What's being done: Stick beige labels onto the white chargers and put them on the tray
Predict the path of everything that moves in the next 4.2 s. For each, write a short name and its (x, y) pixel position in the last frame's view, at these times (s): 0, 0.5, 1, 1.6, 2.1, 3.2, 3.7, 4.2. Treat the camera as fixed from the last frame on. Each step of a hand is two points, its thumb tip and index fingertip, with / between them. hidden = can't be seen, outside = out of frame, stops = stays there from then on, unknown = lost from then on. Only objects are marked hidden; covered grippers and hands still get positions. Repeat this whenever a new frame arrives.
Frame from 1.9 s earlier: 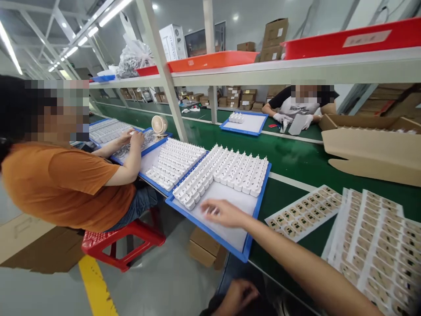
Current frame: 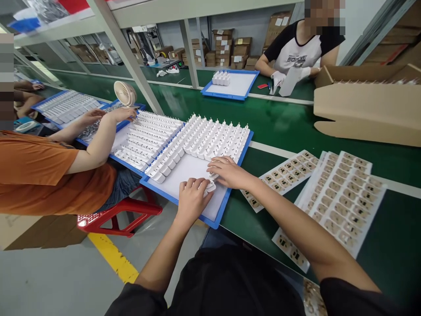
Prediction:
white charger: hidden (230, 201) (268, 214) (254, 215) (255, 219) (243, 216) hidden hidden
pair of white chargers: (212, 180) (215, 172) stops
sheet of beige labels: (355, 211) (355, 211) (355, 211) (377, 228) (400, 246) (321, 235) (321, 238) (318, 238)
left hand: (211, 190)/(209, 183) (228, 207)/(224, 197) (268, 215)/(270, 206) (264, 213)/(258, 207) (266, 217)/(262, 210) (249, 213)/(249, 214) (251, 219)/(254, 212) (255, 219)/(259, 211)
right hand: (219, 177)/(207, 172) (316, 223)/(303, 208) (328, 277)/(331, 255) (330, 274)/(337, 252) outside/(415, 309) (391, 259)/(384, 252) (269, 223)/(263, 214) (262, 224)/(258, 216)

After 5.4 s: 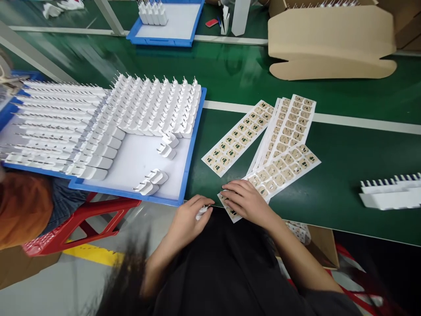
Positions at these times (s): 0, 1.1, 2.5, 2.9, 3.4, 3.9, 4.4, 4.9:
white charger: (202, 212) (213, 198) (235, 189) stops
beige label: hidden hidden (250, 196) (242, 192) (241, 191) (239, 190) stops
left hand: (211, 208)/(216, 205) (215, 199)/(218, 194) (243, 198)/(240, 174) (239, 198)/(240, 179) (241, 199)/(243, 179) (241, 199)/(242, 180) (240, 199)/(241, 180) (237, 196)/(241, 180)
right hand: (227, 201)/(221, 195) (223, 207)/(222, 210) (253, 197)/(252, 199) (250, 188)/(251, 188) (248, 186)/(250, 187) (246, 185)/(249, 186) (245, 186)/(248, 186) (244, 184)/(245, 185)

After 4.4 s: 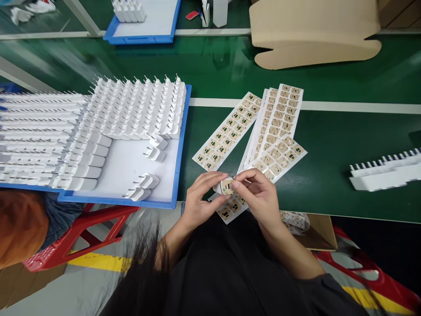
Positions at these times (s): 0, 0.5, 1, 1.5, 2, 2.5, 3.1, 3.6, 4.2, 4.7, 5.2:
white charger: (224, 186) (223, 185) (226, 185) (226, 180) (228, 181) (227, 183) (228, 185) (230, 176) (265, 194) (309, 197) (366, 187)
beige label: (227, 186) (225, 185) (228, 185) (227, 180) (230, 181) (228, 186) (229, 186) (262, 241) hidden hidden hidden
left hand: (231, 195)/(229, 176) (228, 192)/(229, 176) (229, 190)/(225, 174) (229, 187)/(218, 171) (229, 187)/(223, 183) (229, 187)/(227, 187) (232, 190)/(221, 179) (233, 185)/(221, 164) (255, 196)/(269, 173) (271, 205)/(287, 185) (259, 199)/(266, 179)
right hand: (233, 182)/(237, 182) (232, 180)/(234, 181) (230, 177)/(230, 173) (223, 185)/(228, 173) (226, 182)/(230, 177) (230, 178)/(231, 179) (235, 177)/(233, 178) (261, 231)/(260, 235) (348, 224)/(360, 217) (306, 207)/(314, 196) (355, 191)/(371, 186)

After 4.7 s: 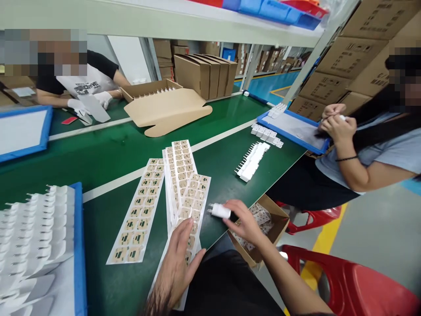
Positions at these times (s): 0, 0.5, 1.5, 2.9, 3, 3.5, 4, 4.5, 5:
white charger: (220, 211) (245, 177) (234, 171) stops
white charger: outside outside outside outside outside outside outside (67, 313) (158, 248)
sheet of beige labels: (185, 230) (185, 230) (179, 231) (167, 230) (167, 230) (167, 226) (171, 220) stops
beige label: hidden hidden hidden hidden hidden (146, 275) (164, 256) (158, 258) (159, 268)
left hand: (199, 244)/(194, 219) (191, 244)/(185, 222) (137, 314)/outside (139, 286)/(147, 293) (138, 287)/(148, 293) (137, 277)/(142, 288) outside outside/(58, 307) (164, 257)/(156, 240)
right hand: (225, 218)/(222, 207) (244, 183)/(246, 175) (180, 250)/(168, 250) (152, 289)/(137, 296) (152, 289)/(138, 296) (158, 273)/(153, 279) (168, 251)/(167, 253) (164, 253)/(167, 252) (161, 255)/(166, 250)

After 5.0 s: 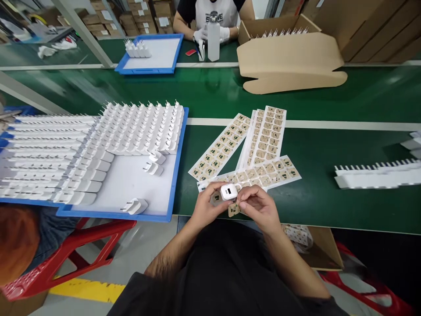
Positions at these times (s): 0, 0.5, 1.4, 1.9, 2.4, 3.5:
white charger: (228, 192) (228, 197) (226, 199) (225, 199) (221, 198) (223, 196)
beige label: (234, 209) (231, 198) (228, 199) (227, 199) stops
left hand: (232, 202)/(228, 185) (232, 206)/(231, 188) (230, 207)/(230, 189) (229, 206)/(229, 190) (227, 205)/(227, 189) (226, 201)/(224, 195)
right hand: (240, 202)/(243, 201) (237, 191)/(239, 189) (234, 192)/(236, 190) (231, 192)/(233, 188) (227, 192)/(229, 185) (225, 193)/(224, 192)

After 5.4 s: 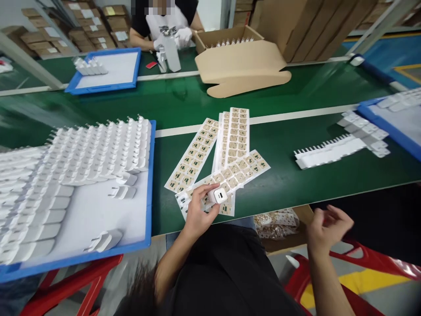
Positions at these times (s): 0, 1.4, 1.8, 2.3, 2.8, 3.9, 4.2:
white charger: (218, 195) (362, 169) hidden hidden hidden hidden hidden
white charger: (107, 241) (107, 241) (107, 241) (107, 241) (107, 241) (115, 220) (182, 201)
beige label: hidden hidden hidden (187, 194) (185, 196) (201, 195) (197, 211)
left hand: (216, 203)/(211, 187) (200, 196)/(196, 182) (182, 201)/(180, 188) (185, 200)/(186, 193) (186, 195)/(186, 193) (124, 220)/(117, 213) (170, 201)/(177, 195)

